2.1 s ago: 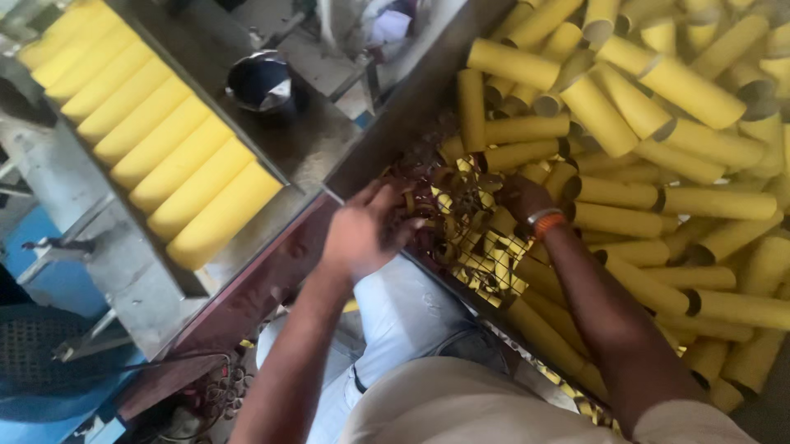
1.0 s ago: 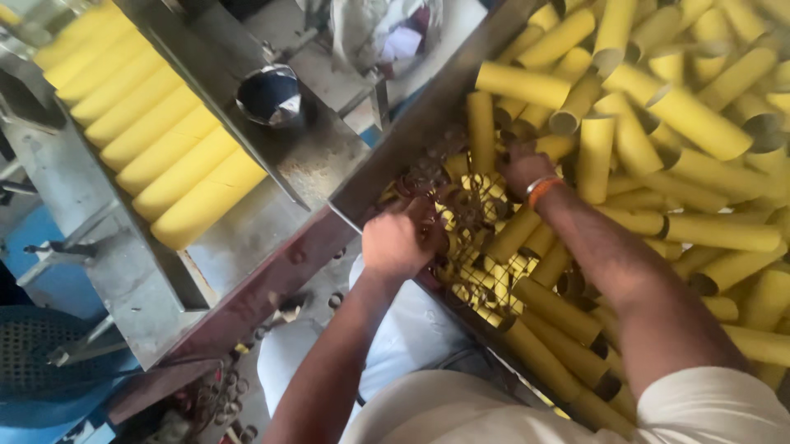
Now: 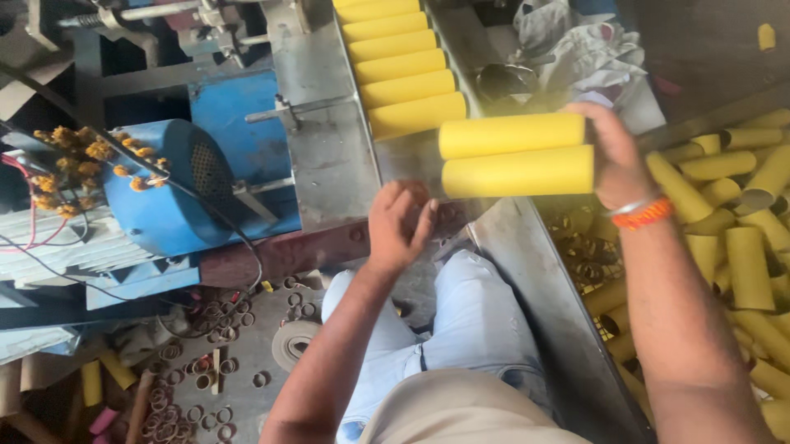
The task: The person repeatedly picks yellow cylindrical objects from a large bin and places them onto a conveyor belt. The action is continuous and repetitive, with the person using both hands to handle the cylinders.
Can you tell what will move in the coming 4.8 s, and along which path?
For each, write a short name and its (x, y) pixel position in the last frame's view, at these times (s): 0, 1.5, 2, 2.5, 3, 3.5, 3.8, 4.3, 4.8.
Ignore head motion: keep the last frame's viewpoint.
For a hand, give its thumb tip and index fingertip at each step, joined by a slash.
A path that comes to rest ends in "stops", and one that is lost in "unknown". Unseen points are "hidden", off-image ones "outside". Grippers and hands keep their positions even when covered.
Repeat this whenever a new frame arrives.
pair of yellow tubes: (516, 154) (407, 104) stops
pair of yellow tubes: hidden (572, 284) (609, 276) (603, 193) (451, 146) (414, 162) (402, 127) stops
left hand: (438, 205)/(424, 192) (595, 252)/(592, 233) (596, 259)/(599, 251) (520, 273)/(518, 272) (447, 193)/(431, 146) (477, 207)/(467, 170) (594, 275)/(588, 236) (580, 266)/(576, 238) (591, 265)/(588, 235)
right hand: (570, 143)/(565, 112) (595, 277)/(607, 262) (642, 273)/(643, 263) (683, 189)/(702, 164) (475, 123)/(475, 104) (604, 262)/(606, 254) (616, 314)/(639, 296) (591, 308)/(605, 285) (668, 289)/(664, 279)

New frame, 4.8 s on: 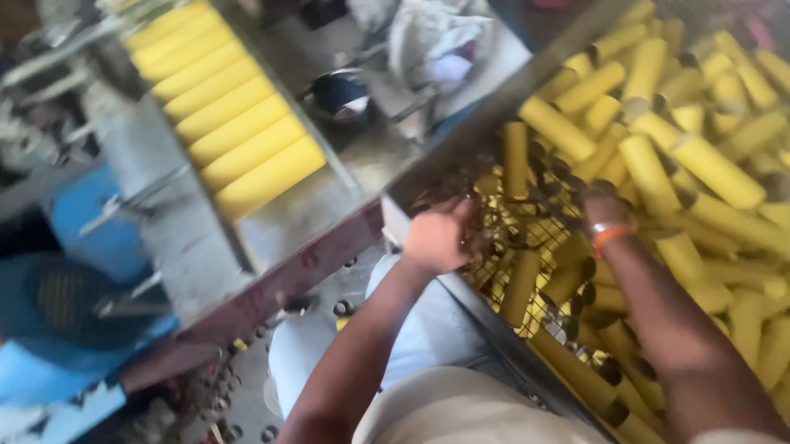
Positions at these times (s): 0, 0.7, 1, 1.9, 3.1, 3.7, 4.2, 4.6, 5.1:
pair of yellow tubes: (570, 263) (376, 176) (297, 188) (247, 158) stops
yellow tube: hidden hidden hidden hidden (524, 168) (282, 186) (294, 185) (245, 174) (245, 174)
yellow tube: hidden hidden hidden hidden (535, 208) (304, 228) (309, 215) (274, 205) (274, 205)
left hand: (483, 234)/(474, 203) (235, 248)/(205, 232) (316, 237)/(242, 177) (472, 245)/(466, 194) (473, 220)/(471, 204) (341, 276)/(289, 229) (317, 235)/(286, 190) (462, 235)/(442, 210) (465, 224)/(452, 212)
right hand: (594, 207)/(590, 198) (432, 132)/(425, 118) (324, 151)/(319, 146) (501, 272)/(497, 243) (586, 168)/(582, 140) (360, 155)/(350, 126) (408, 154)/(407, 143) (501, 227)/(507, 197) (472, 228)/(465, 220)

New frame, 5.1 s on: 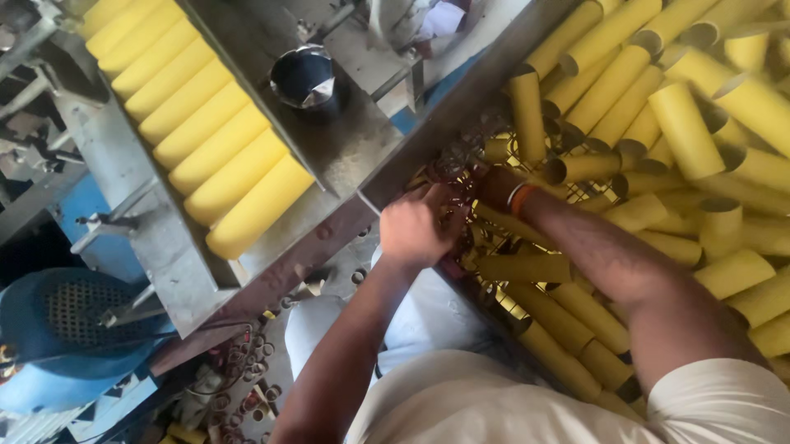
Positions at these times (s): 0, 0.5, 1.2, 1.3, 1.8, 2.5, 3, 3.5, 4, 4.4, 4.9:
yellow tube: (259, 207) (259, 207) (191, 200) (167, 240) (272, 285) (261, 394) (257, 440) stops
pair of yellow tubes: hidden (525, 209) (339, 217) (294, 210) (167, 149) stops
pair of yellow tubes: hidden hidden hidden hidden hidden hidden hidden (460, 148) (223, 199) stops
left hand: (466, 211)/(451, 197) (415, 261)/(404, 240) (192, 293)/(131, 274) (157, 346)/(127, 314) (215, 420)/(220, 362) (237, 381)/(234, 373) (373, 326)/(371, 309) (313, 352)/(337, 340) (334, 329)/(345, 319) (342, 315)/(350, 317) (347, 316)/(356, 315)
right hand: (483, 196)/(475, 187) (569, 177)/(556, 173) (398, 164)/(387, 130) (333, 162)/(318, 136) (356, 178)/(354, 164) (492, 234)/(501, 218) (514, 233)/(516, 216) (552, 112)/(535, 88) (308, 152)/(277, 138) (551, 186)/(547, 176) (520, 194)/(526, 188)

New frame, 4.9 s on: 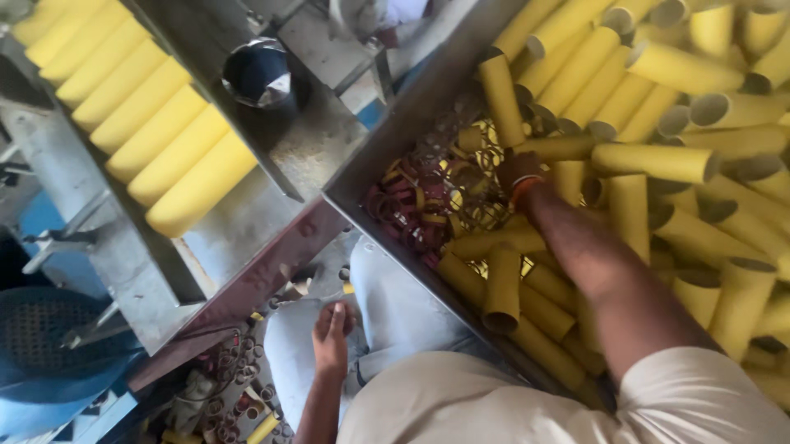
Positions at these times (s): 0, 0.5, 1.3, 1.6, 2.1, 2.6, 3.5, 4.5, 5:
pair of yellow tubes: hidden (457, 139) (163, 198) stops
pair of yellow tubes: hidden hidden hidden hidden hidden hidden (229, 228) (170, 216) (170, 216)
left hand: (338, 305)/(348, 305) (366, 303)/(366, 299) (323, 317)/(316, 305) (396, 243)/(390, 223) (422, 218)/(416, 194) (428, 225)/(421, 202) (200, 306)/(89, 256) (306, 261)/(250, 215) (320, 282)/(283, 240)
right hand: (503, 171)/(509, 165) (544, 105)/(531, 89) (343, 140)/(331, 127) (503, 189)/(501, 177) (496, 217)/(499, 192) (528, 214)/(519, 196) (279, 166)/(253, 135) (457, 236)/(464, 183) (447, 179)/(447, 175)

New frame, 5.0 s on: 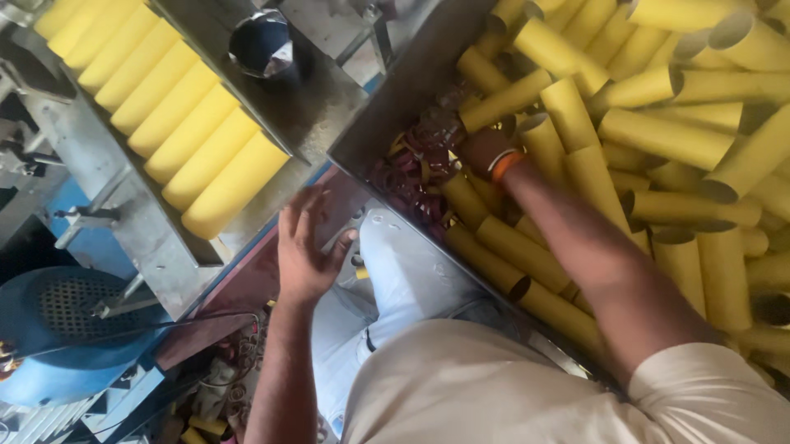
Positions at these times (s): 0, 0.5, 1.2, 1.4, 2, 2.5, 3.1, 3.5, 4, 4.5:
yellow tube: hidden (389, 176) (287, 200) (294, 193) (193, 154) stops
pair of yellow tubes: hidden hidden hidden hidden hidden hidden (460, 123) (229, 203) (201, 175) (201, 175)
left hand: (359, 232)/(325, 192) (380, 259)/(332, 199) (291, 234)/(247, 189) (297, 232)/(264, 181) (450, 182)/(438, 141) (454, 176)/(447, 166) (421, 216)/(365, 153) (292, 219)/(201, 148) (380, 202)/(334, 139) (464, 208)/(448, 165)
right hand: (471, 149)/(470, 146) (446, 108)/(445, 89) (436, 150)/(433, 137) (498, 169)/(495, 157) (462, 183)/(461, 176) (466, 121)/(469, 123) (524, 67)/(516, 30) (242, 161)/(224, 141) (526, 150)/(527, 138) (505, 194)/(493, 173)

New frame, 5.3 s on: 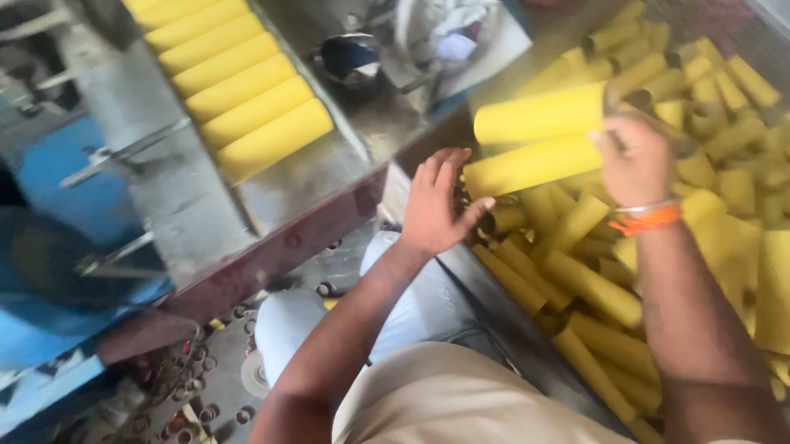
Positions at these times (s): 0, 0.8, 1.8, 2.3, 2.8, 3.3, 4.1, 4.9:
pair of yellow tubes: (538, 139) (292, 174) (255, 126) stops
pair of yellow tubes: hidden hidden hidden hidden (493, 151) (356, 151) (271, 175) (282, 140)
left hand: (491, 203)/(466, 146) (342, 201)/(298, 124) (474, 194)/(469, 162) (475, 194)/(474, 171) (388, 202)/(361, 166) (222, 193)/(204, 170) (367, 202)/(326, 129) (470, 188)/(467, 162)
right hand: (595, 134)/(597, 129) (327, 145)/(326, 135) (504, 182)/(504, 182) (446, 198)/(443, 175) (566, 119)/(564, 86) (411, 112)/(403, 80) (486, 151)/(483, 141) (465, 195)/(462, 173)

